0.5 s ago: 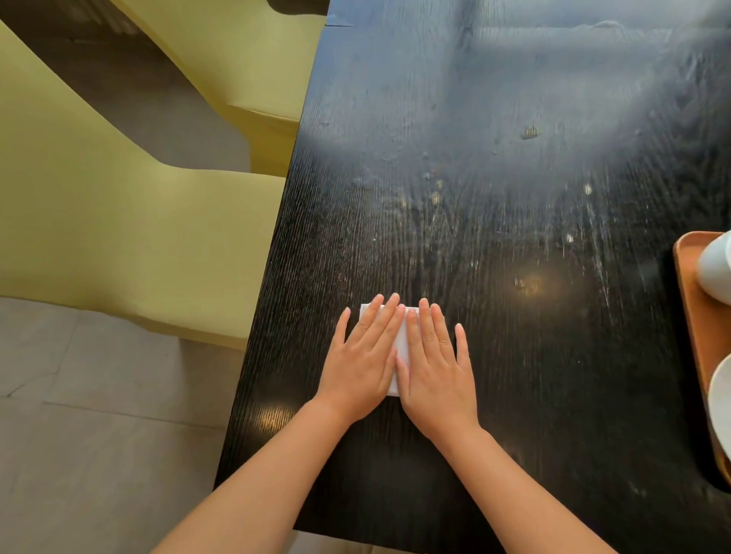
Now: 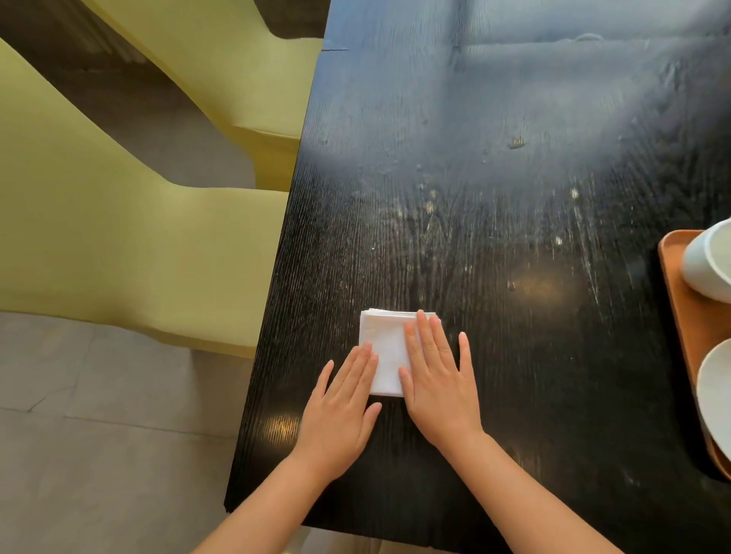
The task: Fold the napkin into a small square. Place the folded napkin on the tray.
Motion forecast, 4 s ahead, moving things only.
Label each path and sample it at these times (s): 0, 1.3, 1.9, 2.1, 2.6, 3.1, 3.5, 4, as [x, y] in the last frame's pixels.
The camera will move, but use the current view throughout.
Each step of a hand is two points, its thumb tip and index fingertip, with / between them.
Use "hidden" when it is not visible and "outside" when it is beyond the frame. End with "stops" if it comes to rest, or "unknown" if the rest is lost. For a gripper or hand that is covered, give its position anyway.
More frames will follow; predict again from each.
white cloth napkin: [395, 353] [421, 372] outside outside outside outside outside outside
left hand: [375, 400]/[371, 353] [397, 379]/[408, 370] outside/[640, 538] outside unknown
right hand: [406, 366]/[416, 322] [461, 364]/[453, 355] outside unknown

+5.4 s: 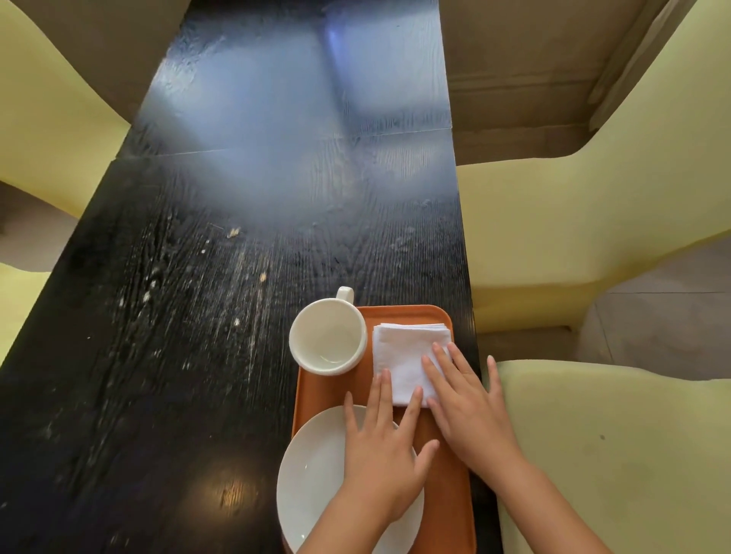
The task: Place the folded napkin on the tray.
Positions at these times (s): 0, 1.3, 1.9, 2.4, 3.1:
white cup: [328, 336] [326, 359] [332, 359] stops
white plate: [339, 482] [339, 482] [339, 482] [339, 482] [362, 493]
left hand: [436, 434]/[419, 382] [306, 373]/[293, 343] [305, 379]/[297, 340] [263, 428]/[256, 404] [294, 485]/[297, 485]
right hand: [432, 399]/[432, 366] [401, 370]/[403, 332] [397, 393]/[389, 347] [419, 417]/[421, 391] [432, 478]/[430, 462]

